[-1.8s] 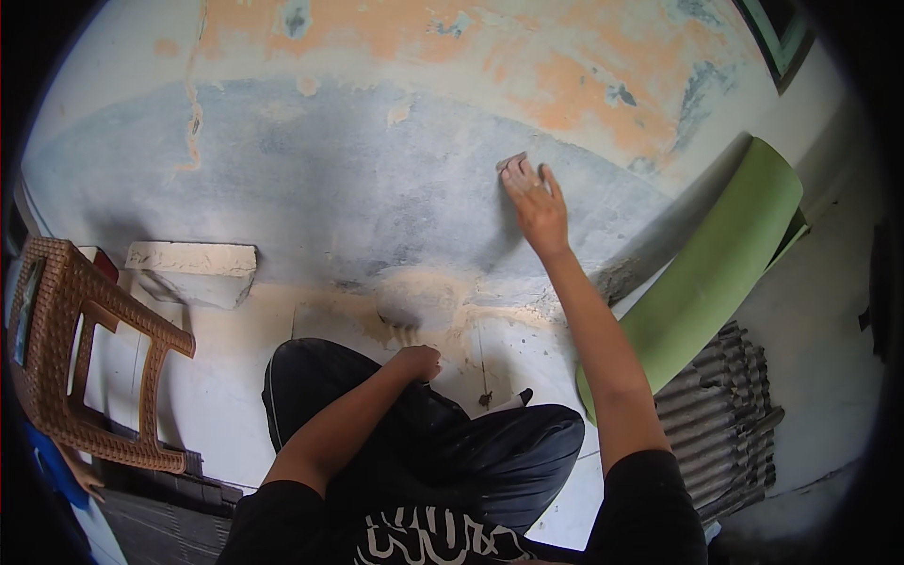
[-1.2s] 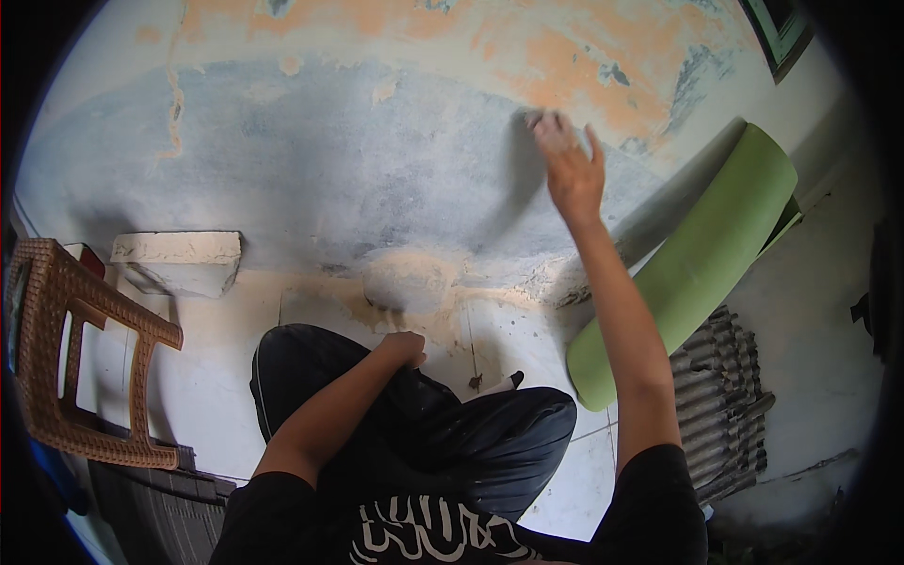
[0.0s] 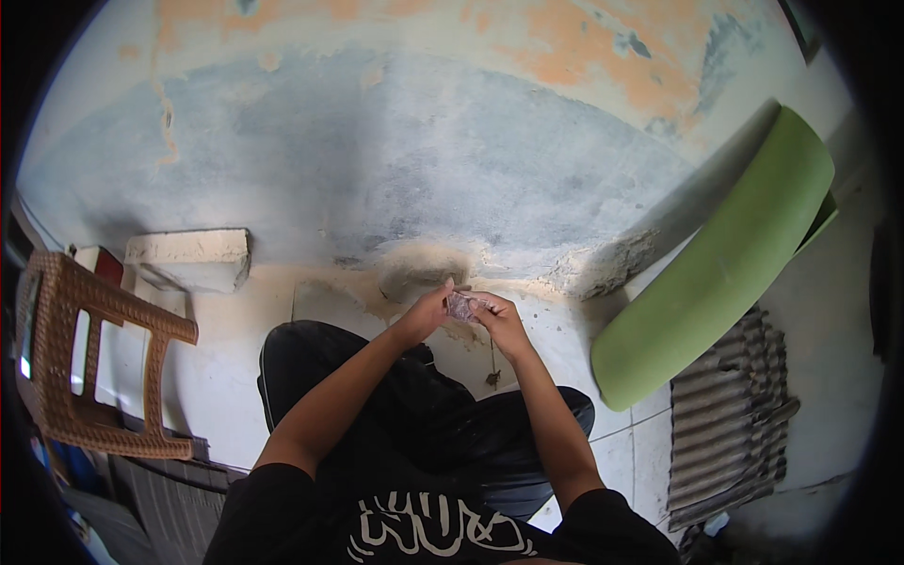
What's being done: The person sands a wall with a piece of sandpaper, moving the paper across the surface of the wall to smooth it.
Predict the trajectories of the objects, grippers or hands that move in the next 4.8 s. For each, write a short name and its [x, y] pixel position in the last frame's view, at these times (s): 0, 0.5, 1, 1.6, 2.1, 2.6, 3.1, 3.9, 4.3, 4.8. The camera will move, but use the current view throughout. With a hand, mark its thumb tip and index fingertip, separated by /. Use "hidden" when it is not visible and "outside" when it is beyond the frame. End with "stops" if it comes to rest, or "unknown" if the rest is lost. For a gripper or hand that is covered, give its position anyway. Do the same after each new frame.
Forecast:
small piece of brown sandpaper: [460, 305] [444, 294] [451, 37] [443, 129] [463, 87] [444, 165] [448, 144] [459, 189] [537, 106] [513, 172]
left hand: [451, 283]/[468, 290] [438, 301]/[444, 290] [443, 52]/[474, 27] [424, 149]/[449, 139] [433, 101]/[479, 94] [425, 186]/[445, 182] [424, 154]/[458, 154] [436, 210]/[457, 206] [510, 111]/[545, 123] [497, 185]/[516, 186]
right hand: [471, 304]/[462, 295] [459, 300]/[458, 297] [457, 316]/[460, 312] [450, 330]/[454, 324] [454, 337]/[463, 333] [442, 346]/[449, 337] [442, 348]/[448, 339] [435, 354]/[440, 348] stops

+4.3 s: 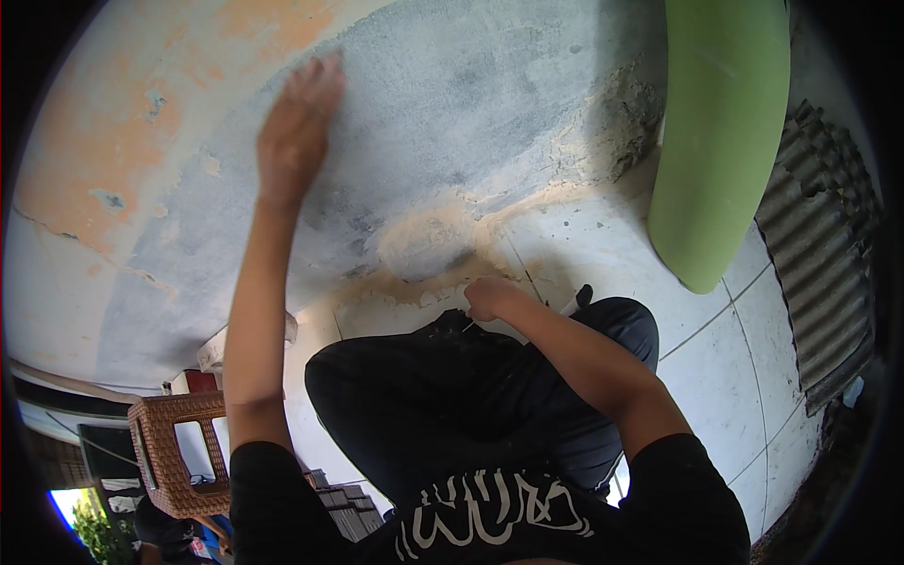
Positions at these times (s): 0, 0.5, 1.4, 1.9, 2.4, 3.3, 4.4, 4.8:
small piece of brown sandpaper: [326, 68] [406, 117] [414, 25] [462, 93] [464, 13] [449, 293] [425, 170] [300, 24]
left hand: [311, 94]/[345, 73] [400, 140]/[418, 126] [416, 59]/[434, 38] [456, 116]/[477, 104] [455, 42]/[483, 28] [449, 290]/[454, 284] [481, 287]/[477, 288] [497, 309]/[489, 303]
right hand: [474, 314]/[480, 306] [469, 319]/[472, 313] [462, 319]/[474, 311] [461, 311]/[472, 301] [458, 316]/[467, 307] [465, 284]/[474, 256] [437, 174]/[425, 160] [321, 20]/[286, 19]

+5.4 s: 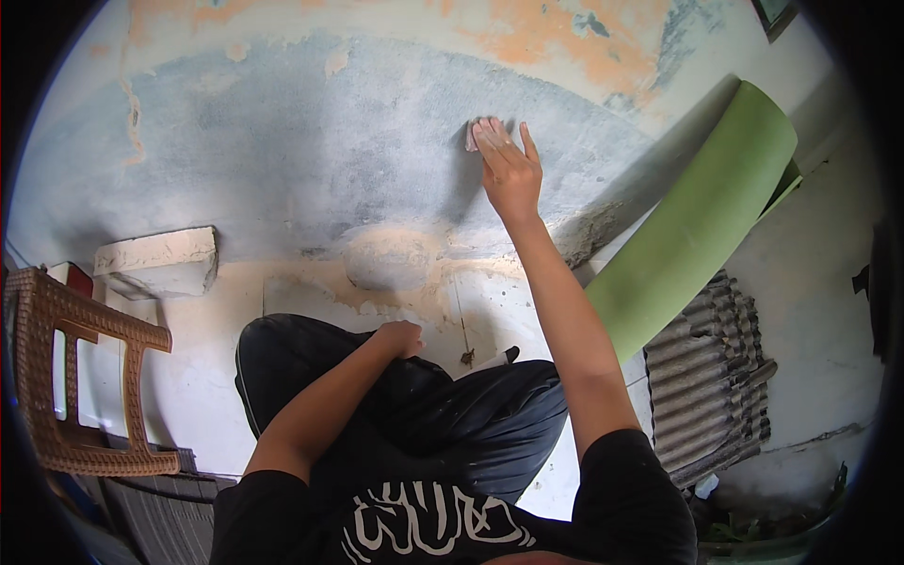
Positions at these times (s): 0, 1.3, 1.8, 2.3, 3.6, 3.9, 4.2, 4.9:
small piece of brown sandpaper: [480, 134] [518, 91] [461, 114] [464, 139] [476, 130] [479, 103] [452, 179] [497, 47]
right hand: [493, 149]/[476, 130] [527, 106]/[508, 86] [467, 123]/[455, 106] [482, 151]/[456, 139] [496, 140]/[466, 129] [485, 117]/[470, 97] [461, 189]/[446, 175] [511, 60]/[486, 37]

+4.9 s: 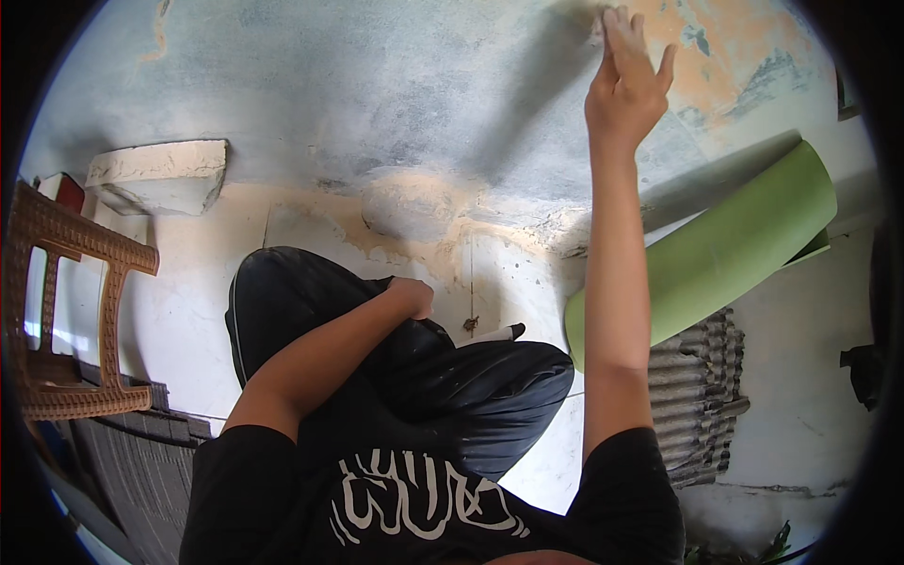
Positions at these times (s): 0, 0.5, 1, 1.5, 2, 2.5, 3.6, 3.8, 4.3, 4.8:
small piece of brown sandpaper: [607, 23] [469, 152] [522, 101] [499, 61] [474, 242] [448, 248] [466, 21] [454, 49] outside [461, 78]
left hand: [429, 313]/[418, 303] [430, 315]/[420, 305] [425, 315]/[421, 305] [432, 316]/[422, 307] [437, 298]/[428, 289] [446, 242]/[448, 241] [455, 36]/[487, 33] [445, 66]/[478, 63] [499, 1]/[549, 4] [449, 99]/[480, 92]
right hand: [616, 41]/[602, 9] [479, 164]/[462, 146] [534, 121]/[512, 96] [507, 78]/[488, 58] [473, 242]/[470, 235] [456, 241]/[451, 241] [419, 269]/[420, 262] [417, 271]/[418, 262] [425, 271]/[427, 261] [420, 280]/[421, 269]

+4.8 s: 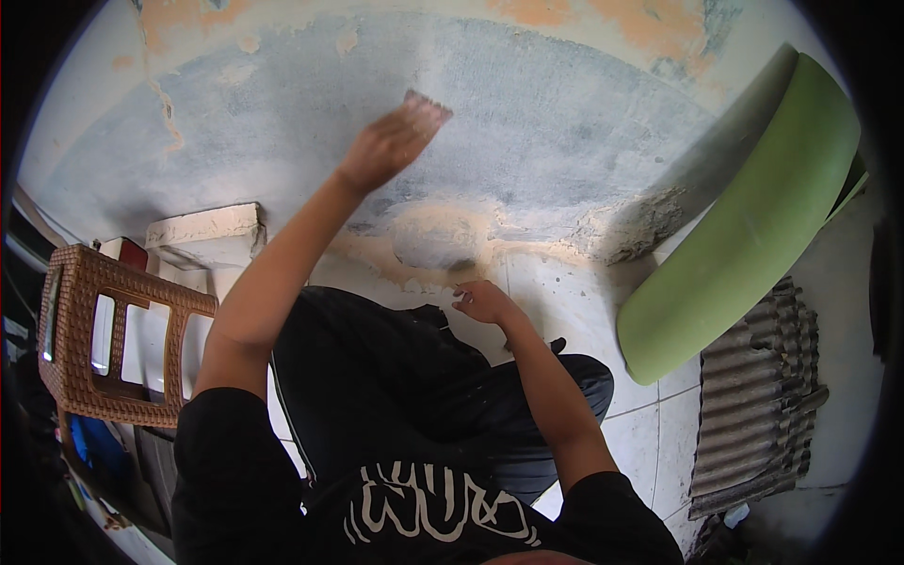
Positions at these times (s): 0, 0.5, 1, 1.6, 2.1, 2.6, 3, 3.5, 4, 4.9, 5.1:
small piece of brown sandpaper: [428, 109] [416, 146] [395, 132] [406, 197] [411, 189] [426, 202] [380, 171] [408, 196] [305, 68] [357, 116] [347, 131]
left hand: [425, 130]/[447, 116] [407, 161]/[432, 148] [394, 148]/[410, 137] [400, 214]/[417, 198] [409, 206]/[425, 192] [418, 215]/[436, 204] [374, 173]/[378, 160] [403, 194]/[414, 188] [318, 77]/[311, 57] [344, 130]/[363, 110] [329, 150]/[352, 135]

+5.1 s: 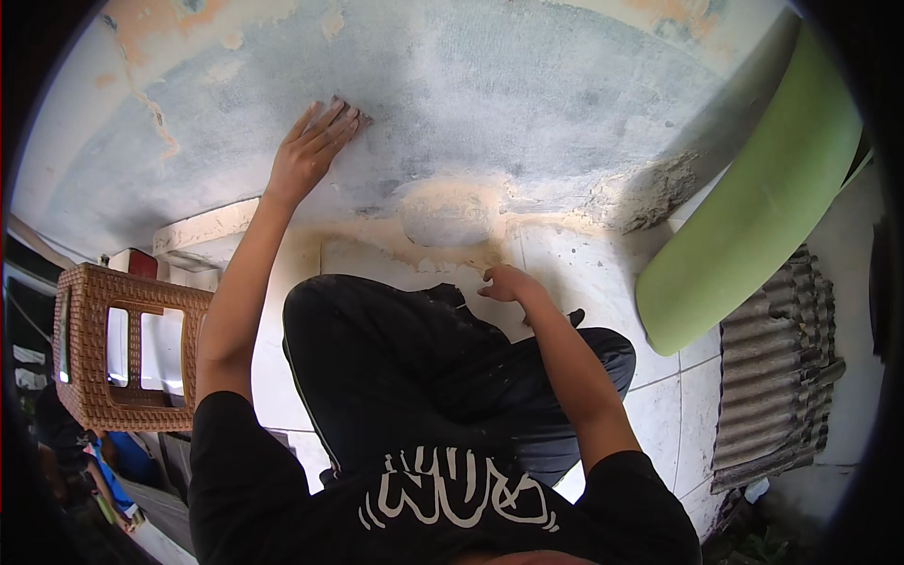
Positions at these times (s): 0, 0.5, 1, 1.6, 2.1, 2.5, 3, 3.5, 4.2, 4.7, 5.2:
small piece of brown sandpaper: [349, 114] [335, 44] [356, 145] [370, 74] [388, 153] [359, 0] [411, 129] [444, 116] [497, 100] outside [464, 182]
left hand: [332, 135]/[355, 118] [327, 67]/[347, 50] [339, 164]/[359, 152] [354, 94]/[380, 83] [371, 167]/[399, 162] [345, 24]/[376, 14] [399, 149]/[429, 142] outside [475, 110]/[504, 111] outside [450, 191]/[475, 184]
right hand: [480, 293]/[486, 279] [478, 295]/[484, 282] [475, 293]/[481, 280] [473, 293]/[481, 285] [474, 294]/[481, 285] [472, 294]/[481, 286] [468, 295]/[476, 284] [469, 290]/[477, 279] [468, 286]/[476, 276] [466, 287]/[473, 276] [472, 269]/[478, 254]

